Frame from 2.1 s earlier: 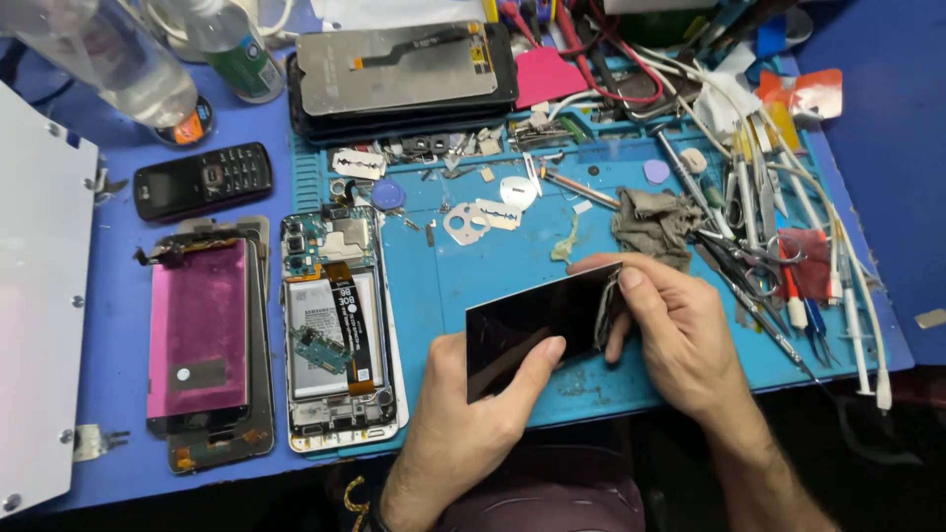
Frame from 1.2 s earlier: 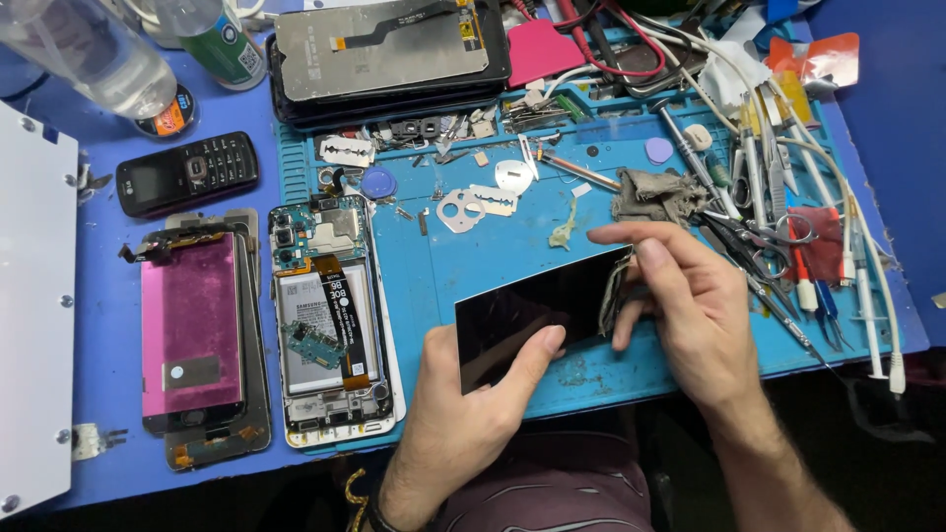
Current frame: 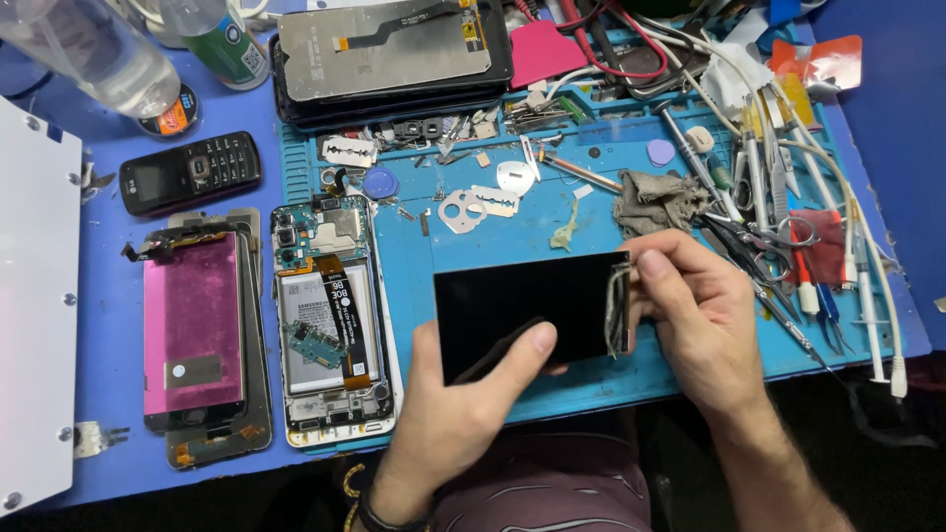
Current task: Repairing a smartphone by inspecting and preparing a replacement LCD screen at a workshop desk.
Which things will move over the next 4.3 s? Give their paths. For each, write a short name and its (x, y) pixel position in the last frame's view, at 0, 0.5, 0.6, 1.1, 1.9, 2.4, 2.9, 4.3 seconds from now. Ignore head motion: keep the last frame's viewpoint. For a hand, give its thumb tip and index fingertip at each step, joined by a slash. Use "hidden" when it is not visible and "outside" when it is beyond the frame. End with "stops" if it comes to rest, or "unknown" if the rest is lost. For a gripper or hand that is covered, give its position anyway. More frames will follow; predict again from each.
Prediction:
left hand: (542, 346)/(536, 316) (549, 350)/(547, 348) (548, 345)/(546, 343) (550, 348)/(552, 356) (545, 354)/(542, 351) (548, 352)/(543, 348) (545, 353)/(542, 342) (544, 350)/(539, 337)
right hand: (649, 260)/(621, 257) (628, 272)/(601, 272) (627, 271)/(598, 265) (641, 262)/(587, 250) (618, 274)/(586, 268) (627, 269)/(589, 271) (644, 267)/(591, 260) (614, 285)/(581, 244)

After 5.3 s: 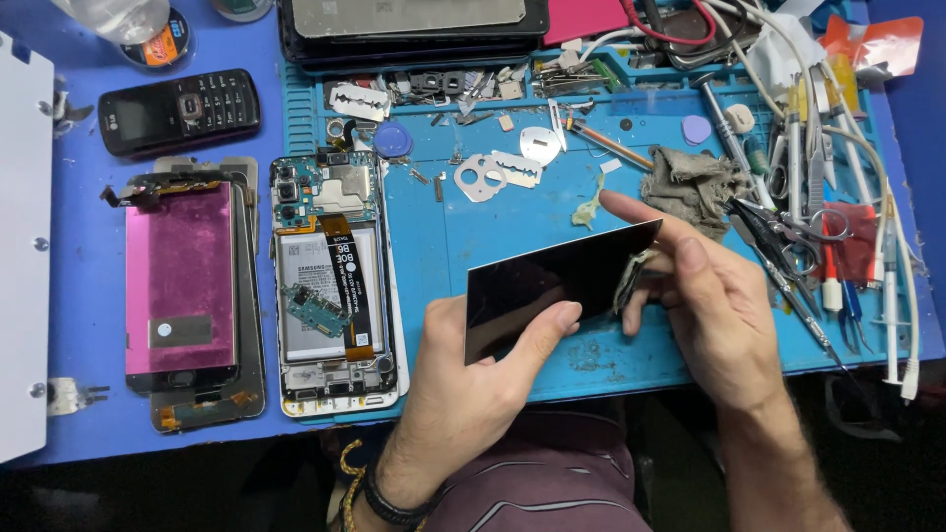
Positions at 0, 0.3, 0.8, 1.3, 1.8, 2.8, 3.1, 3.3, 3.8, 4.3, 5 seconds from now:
crumpled grey adhesive film strip: (628, 278) (620, 289) (624, 287) (627, 279) (621, 279) (625, 291) (619, 284) (626, 281) (614, 289) stops
right hand: (683, 241)/(614, 199) (634, 263)/(604, 207) (647, 249)/(611, 218) (666, 258)/(617, 219) (630, 279)/(604, 205) (641, 255)/(608, 222) (631, 274)/(599, 212) (701, 267)/(612, 217) (629, 268)/(601, 216) (634, 265)/(603, 227) (623, 272)/(595, 227)

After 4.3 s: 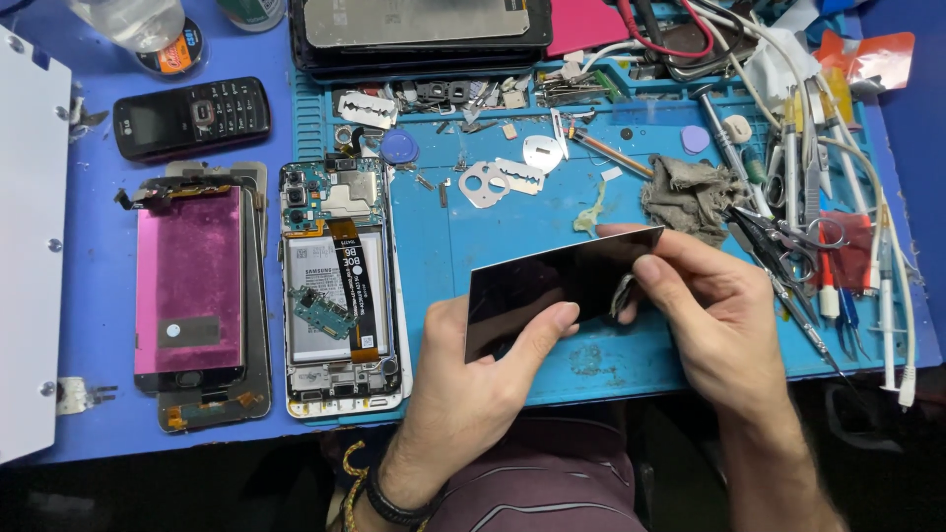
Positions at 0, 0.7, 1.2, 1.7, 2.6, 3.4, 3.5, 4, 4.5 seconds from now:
black LCD screen panel: (556, 290) (553, 289) (557, 293) (549, 286) (546, 286) (540, 281) stops
crumpled grey adhesive film strip: (622, 294) (617, 297) (620, 295) (623, 280) (612, 289) (617, 282) (621, 282) (620, 278) (628, 272)
left hand: (564, 320)/(562, 306) (561, 320)/(557, 304) (570, 322)/(563, 308) (562, 320)/(553, 299) (561, 315)/(555, 297) (552, 318)/(544, 287) (557, 317)/(548, 289) stops
right hand: (639, 273)/(608, 235) (628, 278)/(600, 235) (634, 268)/(603, 230) (680, 268)/(614, 232) (624, 278)/(599, 246) (644, 285)/(616, 251) (659, 282)/(615, 245) (625, 284)/(596, 241) (613, 298)/(605, 250)

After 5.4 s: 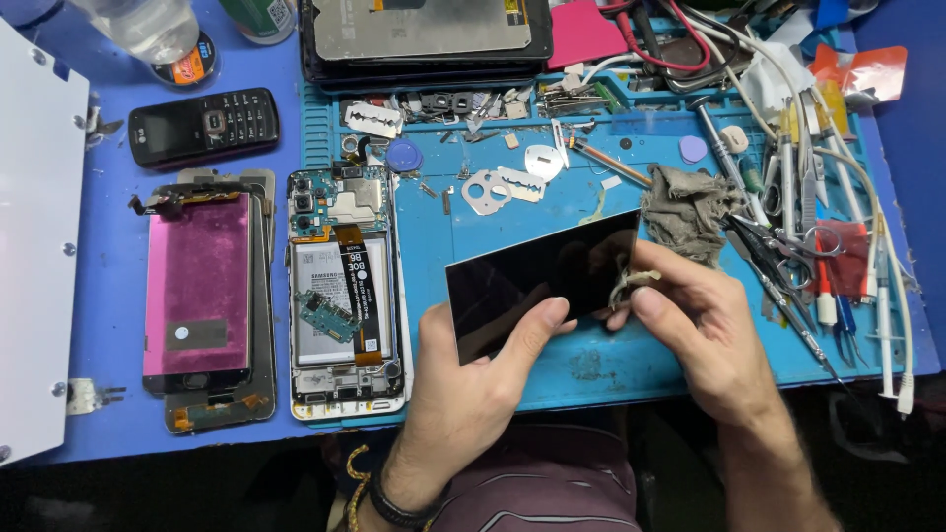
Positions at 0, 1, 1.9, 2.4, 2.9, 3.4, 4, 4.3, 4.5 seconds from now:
crumpled grey adhesive film strip: (627, 284) (611, 294) (614, 296) (611, 295) (622, 284) (618, 281) (617, 289) (616, 296) (609, 298)
right hand: (639, 304)/(610, 250) (628, 288)/(614, 250) (632, 288)/(617, 253) (629, 289)/(617, 255) (680, 286)/(635, 249) (672, 298)/(637, 253) (643, 300)/(619, 253) (633, 280)/(619, 254) (626, 292)/(608, 245)

